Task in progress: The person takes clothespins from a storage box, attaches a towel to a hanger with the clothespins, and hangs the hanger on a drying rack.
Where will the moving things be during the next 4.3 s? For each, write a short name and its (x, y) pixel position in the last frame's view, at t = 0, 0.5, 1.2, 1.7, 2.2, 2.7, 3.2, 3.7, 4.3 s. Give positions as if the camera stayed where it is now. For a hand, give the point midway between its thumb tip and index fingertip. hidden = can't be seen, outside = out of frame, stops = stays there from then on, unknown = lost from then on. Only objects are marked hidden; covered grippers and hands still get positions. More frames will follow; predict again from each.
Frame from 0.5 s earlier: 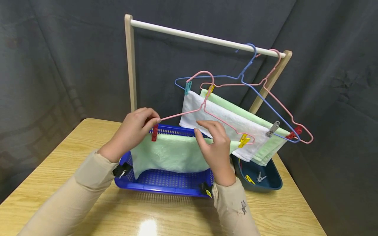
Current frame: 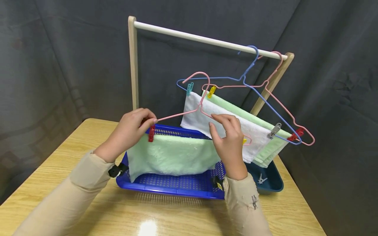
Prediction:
pink hanger with clipped green towel: (183, 149) (183, 149) (184, 149) (189, 146) (196, 142) (201, 137) (206, 131) (212, 125) (213, 115)
left hand: (156, 122) (156, 122) (154, 124) (143, 124) (134, 132) (136, 140) (140, 143) (136, 145) (136, 145)
right hand: (214, 119) (215, 117) (217, 115) (223, 111) (230, 107) (237, 102) (244, 95) (248, 89) (246, 79)

